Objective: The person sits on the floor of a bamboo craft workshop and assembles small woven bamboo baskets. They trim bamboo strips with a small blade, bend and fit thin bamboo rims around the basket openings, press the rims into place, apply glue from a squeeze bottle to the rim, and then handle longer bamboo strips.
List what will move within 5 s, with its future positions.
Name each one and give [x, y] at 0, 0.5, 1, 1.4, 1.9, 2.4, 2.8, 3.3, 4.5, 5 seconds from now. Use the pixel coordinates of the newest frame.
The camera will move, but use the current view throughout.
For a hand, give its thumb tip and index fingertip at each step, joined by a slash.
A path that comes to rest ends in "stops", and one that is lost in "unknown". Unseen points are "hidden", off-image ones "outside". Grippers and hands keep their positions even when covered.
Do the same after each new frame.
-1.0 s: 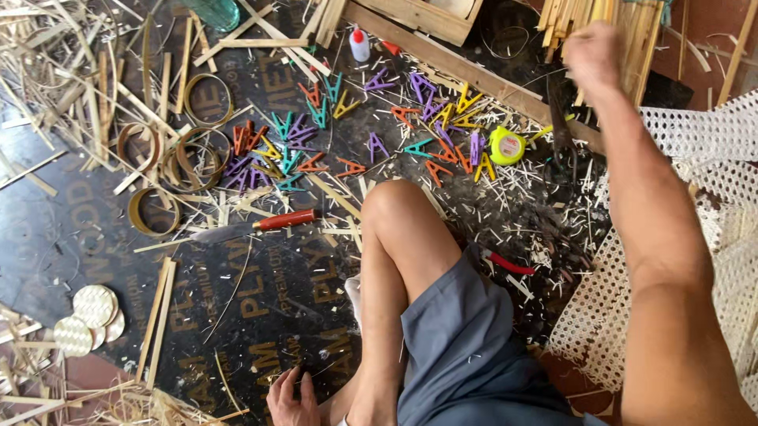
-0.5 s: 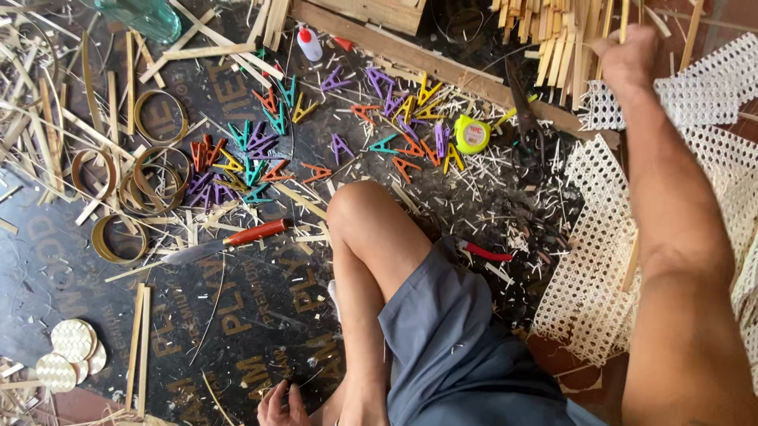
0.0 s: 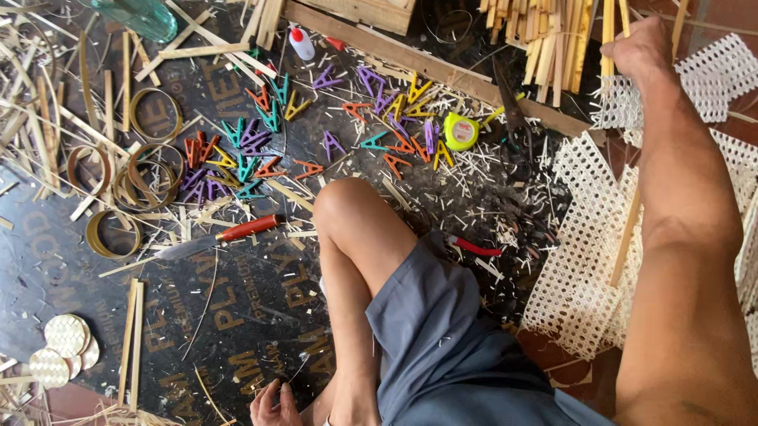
pair of long bamboo strips: [616, 30] [674, 67] [618, 45] [598, 50] [577, 105] [451, 257] [218, 338] [145, 398] [278, 243] [731, 99]
short bamboo stick: hidden hidden hidden hidden [593, 99] [438, 332] [344, 312] [267, 322] hidden [730, 83]
white woven mesh strip: [651, 99] [683, 137] [676, 155] stops
left hand: [283, 372]/[272, 369] [282, 377]/[272, 373] [282, 379]/[271, 377] [279, 381]/[269, 376] [283, 382]/[274, 376] [395, 325]/[421, 304] [226, 368]/[236, 350] [159, 406]/[149, 377] [280, 358]/[275, 327] [272, 349]/[276, 334]
right hand: [592, 43]/[607, 39] [652, 88]/[648, 95] [583, 64]/[594, 64] [576, 79]/[585, 68] [566, 158]/[560, 154] outside/[432, 399] [377, 383]/[358, 365] [323, 375]/[313, 365] [400, 353]/[401, 347] [688, 112]/[688, 109]

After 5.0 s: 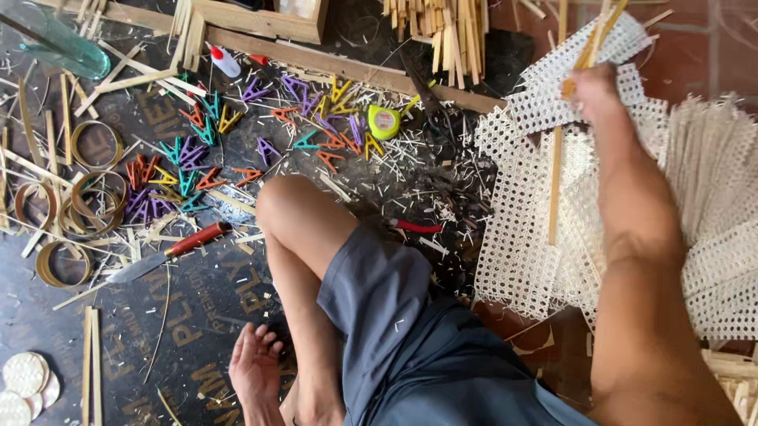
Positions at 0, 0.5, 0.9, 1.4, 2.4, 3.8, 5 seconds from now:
pair of long bamboo strips: [598, 39] [659, 91] [647, 73] [630, 50] hidden hidden hidden
pair of long bamboo strips: hidden hidden hidden [480, 29] [244, 220] [149, 367] [110, 350]
short bamboo stick: [600, 30] hidden hidden hidden [331, 319] hidden hidden
left hand: [244, 334]/[248, 321] [248, 344]/[253, 331] [253, 337]/[257, 325] [263, 333]/[265, 322] [255, 324]/[253, 292] [168, 374]/[157, 359] [36, 403]/[83, 369]
right hand: [575, 60]/[577, 58] [668, 66]/[672, 62] [632, 44]/[637, 47] [471, 43]/[479, 41] [367, 366]/[354, 357] [318, 339]/[298, 340] [160, 352]/[157, 344]

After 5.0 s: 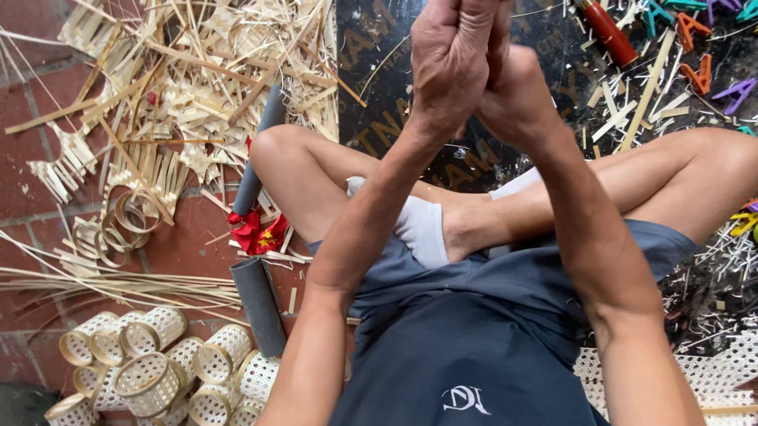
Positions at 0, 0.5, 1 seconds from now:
pair of long bamboo strips: [491, 35] outside outside
left hand: outside/[491, 23] [461, 22]/[456, 4] outside
right hand: [459, 79]/[465, 71] [409, 63]/[416, 54] [382, 126]/[383, 120]

